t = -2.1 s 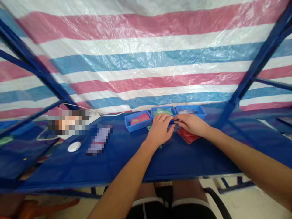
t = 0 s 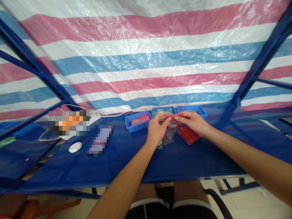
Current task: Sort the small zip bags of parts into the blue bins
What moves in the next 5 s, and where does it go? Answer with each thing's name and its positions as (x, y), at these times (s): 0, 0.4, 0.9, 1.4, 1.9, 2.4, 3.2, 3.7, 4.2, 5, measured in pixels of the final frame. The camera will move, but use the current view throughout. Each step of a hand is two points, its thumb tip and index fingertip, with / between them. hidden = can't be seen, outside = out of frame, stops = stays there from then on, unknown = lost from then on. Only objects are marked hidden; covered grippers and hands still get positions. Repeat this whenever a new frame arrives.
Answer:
left hand: (171, 119)/(169, 115) (172, 120)/(170, 115) (177, 122)/(174, 118) (172, 119)/(172, 117) (170, 116)/(172, 115) (175, 121)/(174, 115) (170, 117)/(172, 116) (177, 122)/(174, 115) (168, 120)/(166, 111) (174, 121)/(171, 116)
right hand: (176, 119)/(173, 118) (176, 119)/(173, 117) (178, 115)/(178, 117) (178, 117)/(173, 119) (177, 117)/(176, 117) (179, 115)/(180, 115) (177, 119)/(177, 117) (178, 117)/(179, 117) (179, 114)/(178, 112) (178, 116)/(178, 111)

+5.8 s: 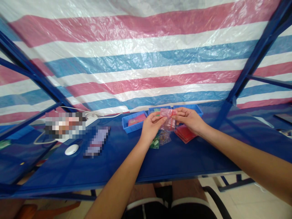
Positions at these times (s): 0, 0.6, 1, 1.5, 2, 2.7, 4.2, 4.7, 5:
pink zip bag: (168, 119) (156, 109) (168, 115) (168, 121) (168, 118) (141, 114) (136, 120) stops
clear zip bag of small parts: (164, 137) (164, 137) (164, 137) (164, 137) (164, 137) (164, 137) (164, 135) (168, 128) (168, 128)
left hand: (167, 119)/(162, 114) (156, 112)/(151, 109) (170, 122)/(165, 115) (169, 119)/(164, 109) (166, 118)/(157, 105) (137, 116)/(138, 113) (153, 118)/(153, 120) (168, 125)/(168, 121) (170, 125)/(167, 123)
right hand: (173, 118)/(174, 114) (174, 116)/(173, 113) (174, 116)/(174, 113) (171, 123)/(169, 116) (173, 118)/(172, 112) (173, 115)/(172, 112) (169, 137)/(163, 137) (170, 124)/(169, 120) (171, 124)/(169, 120)

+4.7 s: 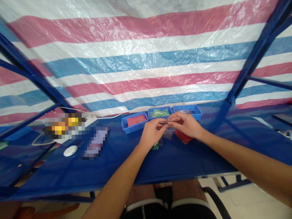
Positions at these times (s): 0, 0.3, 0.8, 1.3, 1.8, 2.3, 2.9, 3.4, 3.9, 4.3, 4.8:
left hand: (168, 126)/(168, 122) (169, 126)/(167, 124) (170, 126)/(170, 125) (171, 128)/(171, 129) (171, 126)/(169, 126) (173, 126)/(173, 121) (169, 124)/(167, 121) (168, 123)/(165, 120) (169, 123)/(168, 119) (167, 122)/(168, 122) (166, 122)/(165, 119)
right hand: (170, 125)/(168, 121) (170, 125)/(169, 121) (170, 128)/(167, 120) (171, 129)/(169, 122) (171, 125)/(170, 120) (170, 125)/(170, 118) (170, 123)/(169, 119) (170, 121)/(171, 119) (173, 115)/(169, 118) (171, 122)/(169, 117) (171, 119)/(172, 117)

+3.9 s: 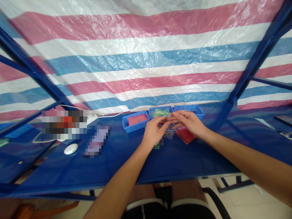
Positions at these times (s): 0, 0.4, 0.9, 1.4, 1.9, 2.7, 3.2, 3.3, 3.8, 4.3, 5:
clear zip bag of small parts: (169, 126) (170, 127) (171, 125) (168, 124) (172, 125) (185, 115) hidden hidden hidden hidden hidden
left hand: (170, 123)/(170, 118) (169, 121)/(170, 121) (168, 121)/(166, 119) (167, 118)/(170, 118) (170, 123)/(169, 123) (168, 131)/(174, 131) (169, 134)/(173, 129) (167, 132)/(173, 129) (168, 127)/(172, 126) (171, 124)/(167, 120) (172, 129)/(168, 121)
right hand: (174, 115)/(171, 117) (173, 121)/(171, 116) (173, 119)/(174, 117) (171, 124)/(170, 123) (174, 119)/(174, 115) (177, 114)/(177, 117) (174, 120)/(173, 122) (174, 122)/(173, 124) (171, 127)/(168, 120) (172, 128)/(170, 120) (173, 128)/(171, 120)

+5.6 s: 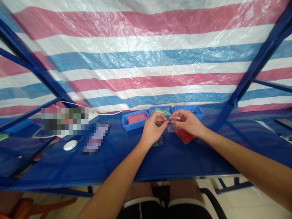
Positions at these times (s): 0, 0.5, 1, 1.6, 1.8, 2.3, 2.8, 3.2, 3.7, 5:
clear zip bag of small parts: (171, 126) (171, 126) (169, 126) (170, 125) (171, 126) (171, 126) (172, 127) (171, 125) (183, 115) hidden
clear zip bag of small parts: (160, 141) (160, 141) (160, 141) (160, 141) (160, 141) (160, 141) (160, 141) (160, 141) hidden (166, 124)
left hand: (169, 122)/(165, 119) (173, 124)/(173, 123) (167, 121)/(169, 120) (172, 130)/(170, 116) (168, 126)/(168, 114) (167, 123)/(166, 119) (169, 123)/(170, 120) (168, 123)/(167, 116) (177, 138)/(179, 128) (167, 122)/(169, 120)
right hand: (172, 123)/(173, 118) (172, 124)/(170, 119) (172, 123)/(170, 120) (172, 123)/(173, 118) (171, 124)/(172, 119) (172, 122)/(174, 118) (173, 121)/(170, 120) (173, 121)/(170, 123) (178, 115)/(178, 112) (171, 127)/(168, 122)

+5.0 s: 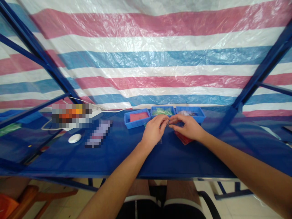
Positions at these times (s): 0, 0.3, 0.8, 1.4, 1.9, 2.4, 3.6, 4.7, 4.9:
clear zip bag of small parts: (166, 123) (170, 124) stops
left hand: (168, 122)/(170, 120) (170, 124)/(169, 114) (169, 123)/(168, 114) (169, 127)/(169, 119) (168, 127)/(169, 119) (168, 127)/(168, 119) (175, 126)/(174, 120) stops
right hand: (171, 127)/(169, 122) (173, 122)/(173, 118) (172, 124)/(172, 119) (171, 126)/(171, 120) (171, 126)/(170, 120) (171, 127)/(170, 123) (172, 122)/(172, 122) (174, 119)/(176, 119) (172, 122)/(172, 121)

